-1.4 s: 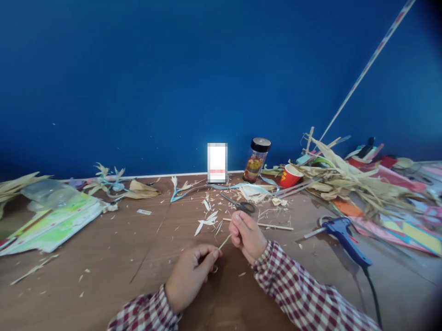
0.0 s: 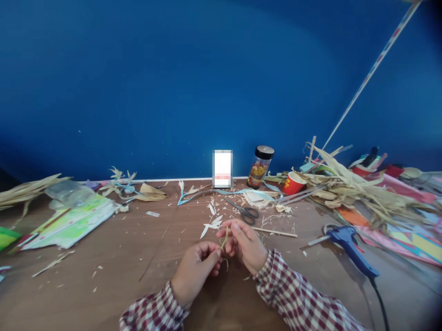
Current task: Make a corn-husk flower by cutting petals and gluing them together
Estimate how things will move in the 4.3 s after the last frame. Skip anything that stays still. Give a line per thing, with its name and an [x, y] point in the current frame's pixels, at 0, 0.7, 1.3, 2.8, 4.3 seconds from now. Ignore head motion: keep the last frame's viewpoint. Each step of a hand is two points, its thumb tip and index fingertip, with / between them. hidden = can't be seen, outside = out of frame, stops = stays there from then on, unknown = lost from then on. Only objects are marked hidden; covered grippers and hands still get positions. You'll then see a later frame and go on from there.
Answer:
long curled green husk strip: [223, 246] [223, 247] [224, 261] [206, 233] [193, 226]
left hand: [225, 248]/[223, 255] [224, 250]/[221, 259] [220, 247]/[224, 236] [189, 224]/[189, 223] [183, 224]/[183, 221]
right hand: [232, 222]/[226, 226] [230, 226]/[228, 235] [226, 234]/[219, 226] [223, 235]/[224, 246] [240, 218]/[238, 220]

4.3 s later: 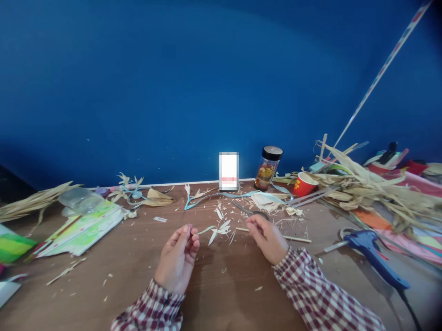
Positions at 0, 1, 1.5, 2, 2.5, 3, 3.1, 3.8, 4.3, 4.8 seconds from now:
black-handled scissors: [251, 212] [255, 213] [236, 240] [224, 264] [224, 264] [225, 260] [224, 260] [225, 259] [226, 258] [237, 238]
left hand: [190, 230]/[190, 227] [194, 233]/[196, 229] [191, 230]/[192, 228] [188, 230]/[189, 226] [189, 229]/[189, 226] [199, 235]/[201, 232] [200, 235]/[201, 232] [199, 235]/[200, 233] [200, 235]/[200, 232] [195, 231]/[196, 230]
right hand: [249, 224]/[247, 225] [263, 217]/[258, 212] [236, 257]/[226, 239] [220, 274]/[217, 269] [223, 271]/[217, 275] [224, 266]/[215, 269] [224, 265]/[215, 268] [225, 262]/[217, 266] [224, 262]/[219, 269] [240, 251]/[241, 239]

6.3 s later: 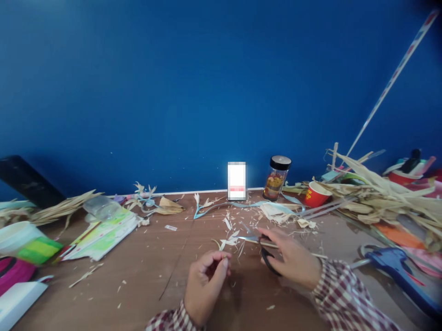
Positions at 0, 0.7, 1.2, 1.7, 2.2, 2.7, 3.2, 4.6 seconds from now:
black-handled scissors: [260, 242] [245, 273] [254, 253] [268, 270] [280, 260] [267, 250] stops
long curled green husk strip: [217, 250] [239, 266] [238, 266] [233, 278] [233, 278] [233, 278] [233, 278] hidden
short green husk strip: hidden hidden hidden [216, 244] [217, 244] [225, 252] [236, 260] [234, 267]
left hand: [227, 261]/[232, 260] [235, 271]/[244, 264] [234, 272]/[241, 269] [213, 246]/[216, 241] [216, 248]/[218, 244] [226, 259]/[227, 254] [233, 270]/[239, 261] [230, 278]/[236, 251]
right hand: [267, 254]/[258, 230] [253, 287]/[245, 266] [263, 264]/[256, 247] [275, 285]/[278, 276] [284, 273]/[288, 267] [274, 263]/[275, 251] [240, 265]/[239, 267] [237, 271]/[236, 269]

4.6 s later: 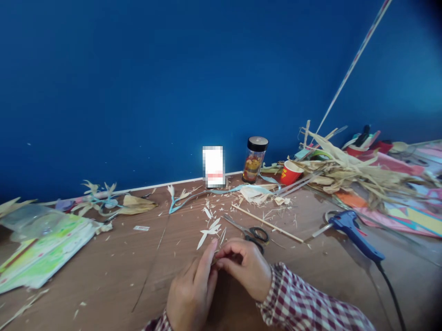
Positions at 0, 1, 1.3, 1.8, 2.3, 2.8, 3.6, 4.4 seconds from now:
left hand: [212, 270]/[215, 243] [216, 261]/[219, 257] [217, 264]/[221, 260] [218, 265]/[220, 259] [216, 263]/[220, 256] [217, 264]/[223, 266] [219, 265]/[224, 270] [219, 266]/[222, 263]
right hand: [218, 262]/[217, 260] [220, 256]/[218, 257] [221, 256]/[219, 257] [222, 255]/[221, 257] [222, 255]/[220, 257] [221, 258]/[217, 258] [220, 259]/[219, 259] [221, 255]/[219, 257]

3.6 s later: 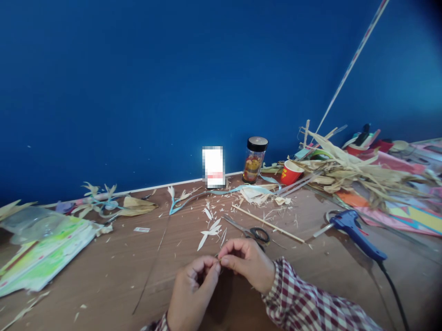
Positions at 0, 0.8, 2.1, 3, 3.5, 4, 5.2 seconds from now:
short green husk strip: [219, 261] [219, 258] [219, 250] [204, 248] [184, 242] [182, 247] [186, 239]
left hand: [220, 266]/[224, 271] [220, 267]/[223, 264] [211, 260]/[216, 268] [194, 260]/[201, 269] [177, 254]/[180, 255] [180, 255]/[179, 263] [184, 261]/[190, 247]
right hand: [220, 260]/[220, 260] [222, 256]/[220, 258] [230, 239]/[229, 248] [212, 234]/[215, 244] [188, 228]/[191, 230] [182, 235]/[184, 233] [196, 211]/[191, 209]

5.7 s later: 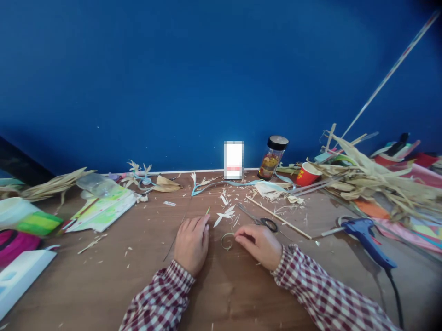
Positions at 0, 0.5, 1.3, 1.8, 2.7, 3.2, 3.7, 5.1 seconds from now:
small white husk petal: [218, 222] [218, 222] [218, 222] [218, 222] [218, 222] [227, 212] [226, 213] [224, 215]
left hand: [207, 228]/[212, 217] [227, 246]/[232, 247] [223, 241]/[227, 239] [226, 241]/[228, 243] [210, 226]/[212, 218] [211, 227]/[214, 221] [210, 227]/[213, 222] [227, 222]/[225, 219]
right hand: [238, 236]/[236, 239] [236, 248]/[232, 240] [237, 242]/[236, 243] [237, 241]/[235, 238] [225, 212]/[225, 214] [229, 203]/[227, 206] [231, 214]/[230, 212] [228, 217]/[228, 219]

